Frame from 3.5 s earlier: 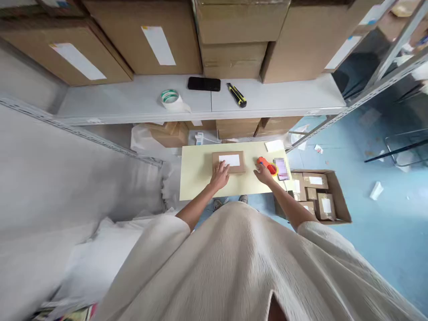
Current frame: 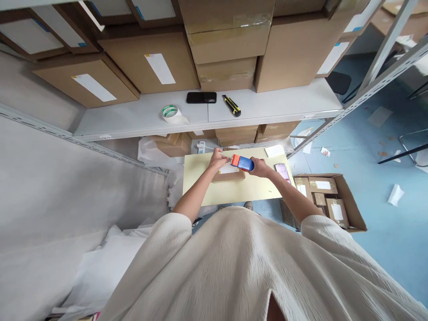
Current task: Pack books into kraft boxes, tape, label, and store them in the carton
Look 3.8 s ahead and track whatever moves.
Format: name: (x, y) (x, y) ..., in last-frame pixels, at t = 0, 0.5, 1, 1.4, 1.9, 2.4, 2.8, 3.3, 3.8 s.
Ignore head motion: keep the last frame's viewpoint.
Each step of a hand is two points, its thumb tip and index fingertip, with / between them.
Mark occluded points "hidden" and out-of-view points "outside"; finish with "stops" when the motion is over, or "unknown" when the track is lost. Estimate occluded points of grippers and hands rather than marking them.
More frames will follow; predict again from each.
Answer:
orange and blue tape dispenser: (243, 163) (264, 173) (262, 186) (259, 191) (256, 192) (255, 193) (257, 185) (254, 178) (254, 182)
left hand: (228, 160)/(223, 151) (231, 157)/(230, 149) (242, 159)/(244, 154) (244, 164)/(246, 162) (243, 168)/(244, 166) (243, 178)/(249, 168) (243, 172)/(245, 159) (243, 165)/(240, 151) (244, 162)/(237, 149)
right hand: (248, 172)/(249, 165) (263, 182)/(269, 178) (259, 194)/(265, 192) (257, 199)/(261, 198) (254, 200)/(259, 199) (254, 200)/(258, 199) (255, 192)/(258, 191) (257, 184)/(256, 184) (256, 189)/(256, 188)

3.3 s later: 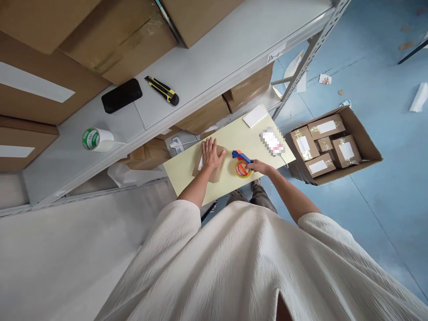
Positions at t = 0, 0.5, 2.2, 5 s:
small kraft box: (209, 162) (210, 161) (206, 154) (209, 155)
orange and blue tape dispenser: (241, 163) (243, 167) hidden (247, 177)

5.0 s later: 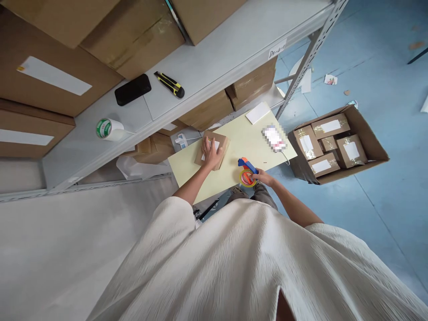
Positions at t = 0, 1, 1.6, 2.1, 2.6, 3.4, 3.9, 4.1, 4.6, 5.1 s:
small kraft box: (212, 150) (215, 146) (216, 146) (214, 145) (213, 144) (207, 147) (202, 156) stops
orange and blue tape dispenser: (247, 171) (243, 161) (245, 161) (242, 162) (242, 160) (238, 172) (236, 163) (235, 162) (239, 159) (243, 153)
left hand: (221, 148)/(214, 138) (231, 160)/(224, 144) (231, 160)/(225, 144) (229, 156)/(224, 142) (228, 150)/(219, 138) (223, 150)/(213, 138) (216, 148)/(202, 143) (215, 148)/(202, 144) (214, 147)/(201, 145) (210, 148)/(200, 145)
right hand: (249, 177)/(248, 173) (245, 166)/(244, 165) (249, 166)/(245, 163) (243, 167)/(244, 164) (244, 166)/(245, 165) (241, 177)/(241, 173) (240, 166)/(237, 162) (239, 165)/(237, 161) (241, 162)/(240, 159) (242, 153)/(247, 152)

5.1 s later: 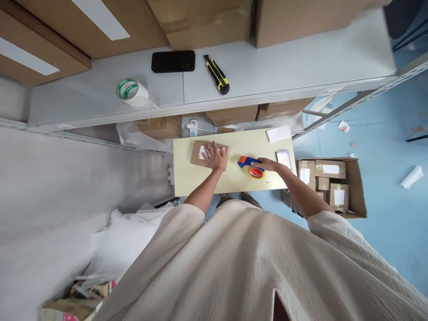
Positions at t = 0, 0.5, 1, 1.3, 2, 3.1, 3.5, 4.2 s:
orange and blue tape dispenser: (252, 166) (263, 117) (265, 87) (266, 70) stops
left hand: (223, 148)/(213, 142) (215, 155)/(214, 149) (211, 163)/(214, 159) (200, 162)/(204, 157) (199, 158)/(193, 148) (211, 178)/(209, 156) (212, 177)/(208, 156) (249, 155)/(252, 149)
right hand: (252, 167)/(256, 166) (272, 125)/(273, 122) unknown

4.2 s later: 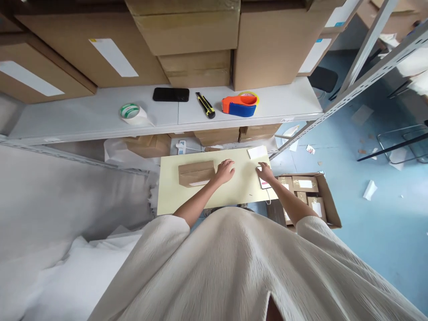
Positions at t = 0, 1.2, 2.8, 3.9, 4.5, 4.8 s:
white adhesive label: (257, 152) (257, 152) (273, 153) hidden (268, 153) (247, 153)
left hand: (232, 169)/(235, 164) (243, 175)/(244, 171) (260, 160)/(263, 153) (266, 162)/(260, 151) (260, 157)/(256, 154) (241, 159)/(235, 157)
right hand: (257, 169)/(257, 163) (254, 154)/(255, 153) (279, 151)/(280, 155) unknown

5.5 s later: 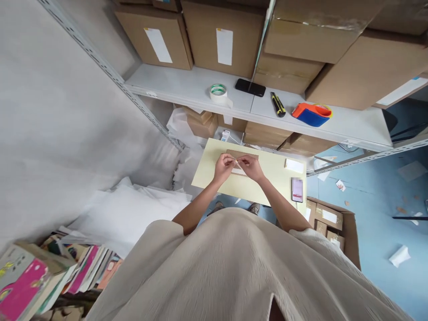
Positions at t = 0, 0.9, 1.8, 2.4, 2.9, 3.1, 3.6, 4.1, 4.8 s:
white adhesive label: (237, 161) (216, 160) (221, 152) (212, 155) (218, 161) (227, 152) (245, 154) (245, 153) (241, 159)
white label backing paper: hidden (209, 159) (171, 160) hidden hidden hidden hidden hidden hidden
left hand: (238, 161)/(230, 158) (212, 163)/(206, 159) (168, 164)/(167, 162) (176, 160)/(175, 158) (218, 150)/(214, 155) (228, 152)/(224, 156) (240, 155)/(235, 157) (235, 153)/(233, 155) (230, 160)/(231, 161)
right hand: (236, 161)/(237, 161) (216, 157)/(218, 161) (222, 146)/(227, 149) (212, 147)/(216, 151) (218, 153)/(220, 156) (224, 157)/(224, 160) (252, 157)/(252, 164) (254, 156)/(256, 162) (251, 164)/(250, 166)

